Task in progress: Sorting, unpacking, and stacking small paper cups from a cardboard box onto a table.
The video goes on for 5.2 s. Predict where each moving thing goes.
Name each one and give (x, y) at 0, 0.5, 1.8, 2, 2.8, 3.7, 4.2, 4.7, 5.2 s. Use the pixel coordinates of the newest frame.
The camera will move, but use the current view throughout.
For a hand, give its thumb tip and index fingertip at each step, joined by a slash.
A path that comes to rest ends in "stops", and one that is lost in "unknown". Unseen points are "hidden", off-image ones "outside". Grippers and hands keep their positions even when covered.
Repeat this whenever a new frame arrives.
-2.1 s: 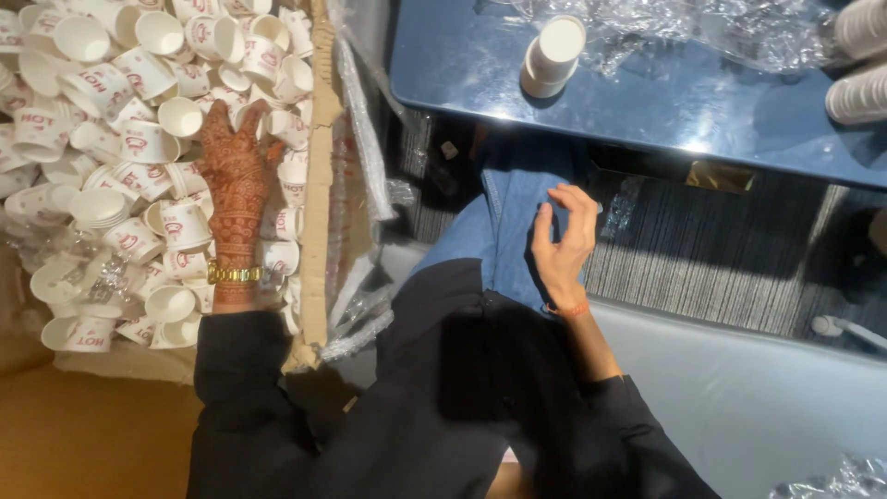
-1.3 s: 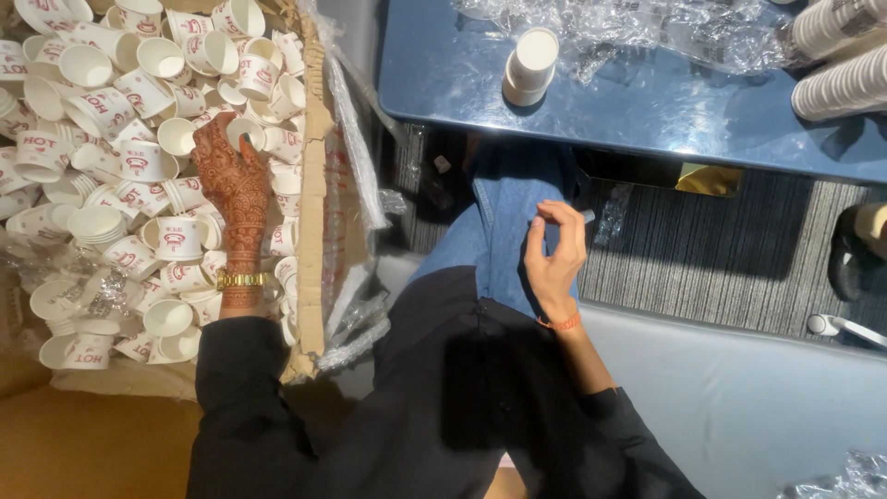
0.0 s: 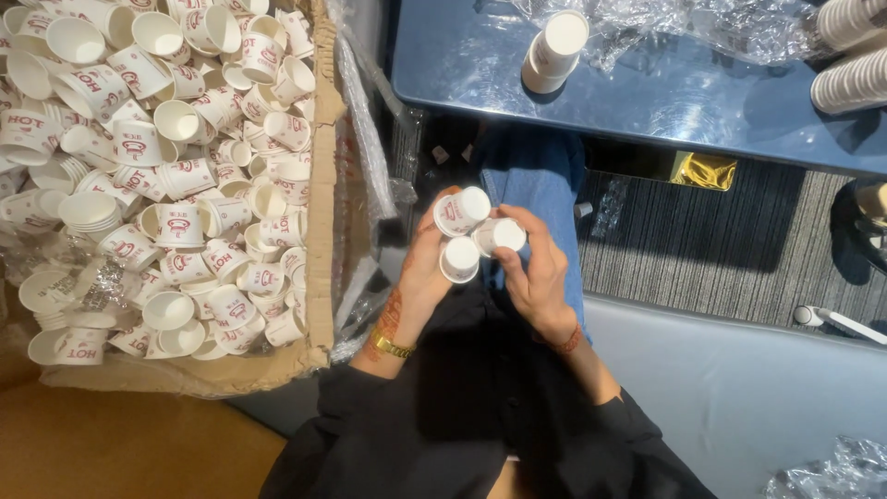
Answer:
white paper cup with red print: (502, 236) (522, 230) (562, 213) (608, 126) (557, 43) hidden hidden hidden hidden
white paper cup with red print: hidden hidden (519, 217) (518, 222) (514, 215) (557, 46) (561, 45) hidden hidden
white paper cup with red print: hidden hidden hidden hidden hidden (503, 216) (500, 205) (562, 39) (560, 43)
white paper cup with red print: (460, 259) (469, 260) (478, 263) (471, 264) (470, 261) (468, 263) (465, 256) (467, 261) (470, 242)
bunch of white paper cups: (462, 211) (458, 215) (475, 215) (468, 218) (465, 213) (461, 214) (457, 205) (458, 211) (453, 195)
left hand: (455, 209)/(461, 192) (459, 209)/(488, 204) (479, 225)/(490, 206) (474, 227)/(483, 208) (475, 229)/(488, 209) (468, 226)/(477, 210) (459, 216)/(473, 206) (460, 220)/(477, 211) (451, 210)/(472, 204)
right hand: (497, 245)/(508, 207) (526, 245)/(535, 204) (571, 237)/(589, 190) (611, 162)/(649, 98) (507, 209)/(533, 146) (521, 68)/(557, 18) (484, 225)/(492, 179) (537, 48)/(581, 10) (453, 260)/(484, 207)

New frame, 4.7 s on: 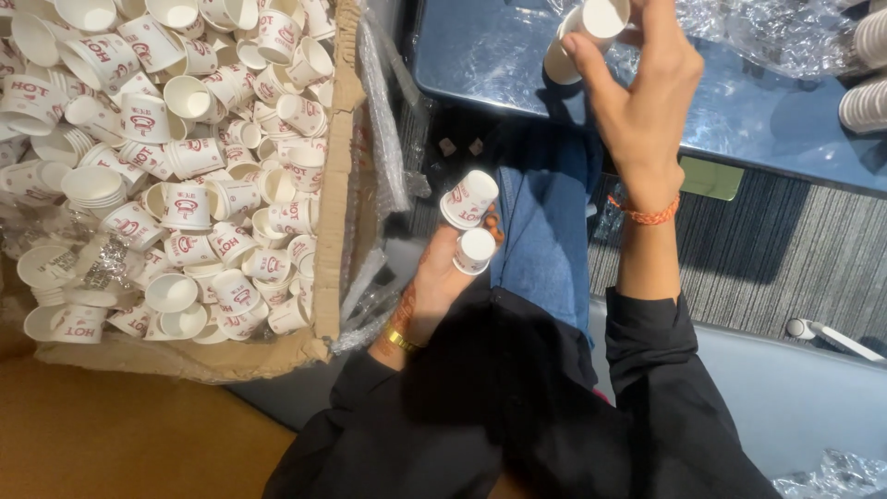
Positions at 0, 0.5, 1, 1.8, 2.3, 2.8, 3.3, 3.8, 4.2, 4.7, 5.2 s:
white paper cup with red print: (474, 251) (481, 231) (634, 55) (602, 21) (602, 21) hidden hidden hidden hidden hidden hidden
bunch of white paper cups: (468, 200) (465, 183) (457, 184) (511, 213) (537, 229) (605, 17) (593, 16) hidden hidden hidden hidden
white paper cup with red print: hidden hidden hidden (524, 205) (576, 206) (620, 213) (675, 131) (615, 1) (598, 4) stops
nested white paper cups: hidden hidden hidden hidden hidden hidden hidden hidden hidden (205, 103) (302, 120)
left hand: (471, 209)/(487, 200) (463, 198)/(484, 193) (465, 199)/(473, 188) (507, 224)/(515, 200) (532, 229)/(546, 214) (618, 52)/outside (601, 55)/(565, 0) (570, 87)/(532, 8) (432, 201)/(395, 137) (228, 127)/(179, 88) (294, 137)/(251, 95)
right hand: (571, 32)/outside (466, 248)/(501, 195) (596, 89)/(684, 44) (514, 211)/(530, 170) (559, 221)/(578, 177) (600, 220)/(632, 191) (624, 145)/(699, 108) (569, 18)/outside (544, 163)/(586, 142) (543, 195)/(566, 169) (566, 194)/(587, 171)

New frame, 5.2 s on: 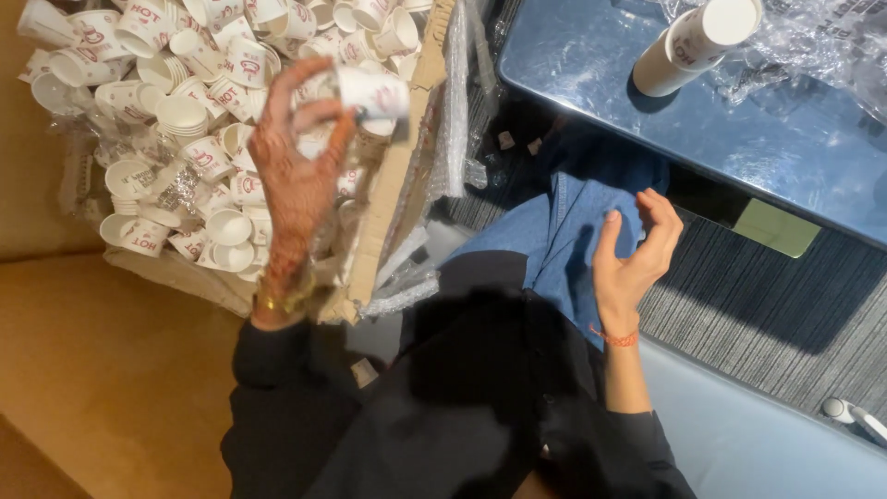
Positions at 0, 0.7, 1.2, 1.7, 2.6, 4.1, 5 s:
nested white paper cups: (370, 97) (522, 186) (537, 191) (529, 179) (541, 199) (685, 26) (694, 34)
white paper cup with red print: hidden (710, 87) (693, 25) (693, 25) hidden hidden hidden
white paper cup with red print: hidden hidden hidden (592, 157) (695, 32) hidden hidden
left hand: (359, 112)/(327, 65) (496, 202)/(483, 168) (514, 204)/(505, 180) (508, 195)/(499, 171) (516, 201)/(508, 181) (692, 57)/outside (680, 66)/(657, 14)
right hand: (613, 213)/(641, 194) (664, 103)/(772, 65) (677, 63)/(748, 26) (572, 181)/(613, 124) (535, 207)/(567, 146) (589, 216)/(623, 196) (620, 210)/(656, 189)

